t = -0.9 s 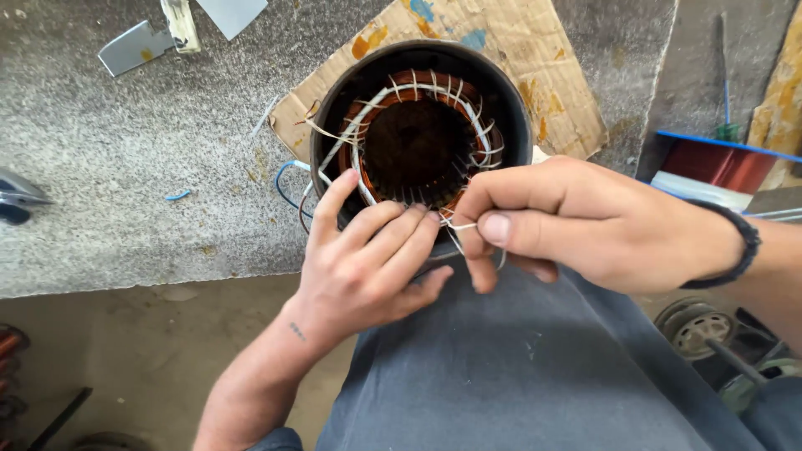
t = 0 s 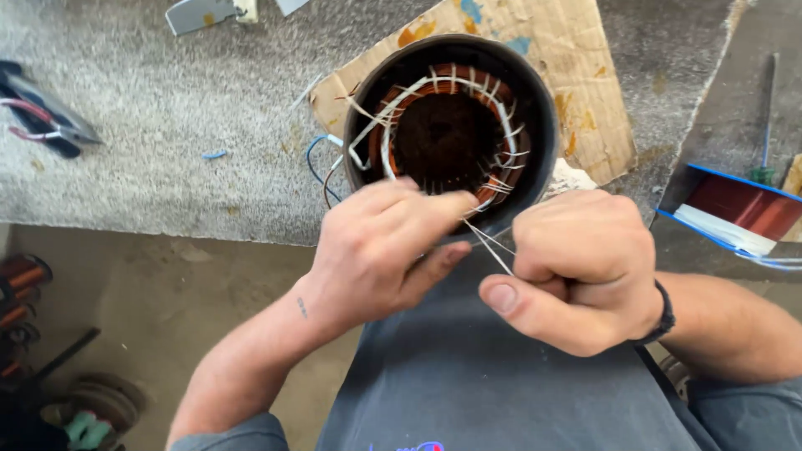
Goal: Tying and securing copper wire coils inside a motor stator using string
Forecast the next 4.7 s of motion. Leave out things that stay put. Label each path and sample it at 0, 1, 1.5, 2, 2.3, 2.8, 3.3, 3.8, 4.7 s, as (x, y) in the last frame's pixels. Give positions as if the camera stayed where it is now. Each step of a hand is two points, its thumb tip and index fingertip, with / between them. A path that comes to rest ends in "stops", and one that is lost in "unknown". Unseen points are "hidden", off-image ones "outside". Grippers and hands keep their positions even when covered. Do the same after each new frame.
white tying string: (493, 249) (507, 196) (510, 201) (513, 207) (508, 274) (489, 273) (489, 252) (490, 255) (512, 251)
motor stator with copper coils in round metal housing: (449, 135) (445, 139) (430, 130) (445, 133) (442, 135) (451, 136) (448, 142) stops
left hand: (468, 247)/(469, 222) (512, 209)/(462, 222) (505, 195)/(463, 210) (508, 237)/(511, 232) (448, 218)/(436, 206) (463, 248)/(452, 205) (453, 243)/(450, 205) (463, 241)/(452, 206) (466, 238)/(468, 213)
right hand: (486, 282)/(548, 293) (483, 104)/(452, 34) (476, 92)/(448, 32) (474, 202)/(476, 196) (474, 250)/(487, 249) (504, 247)/(478, 240) (457, 206)/(467, 198) (469, 214)/(476, 171) (556, 269)/(518, 278)

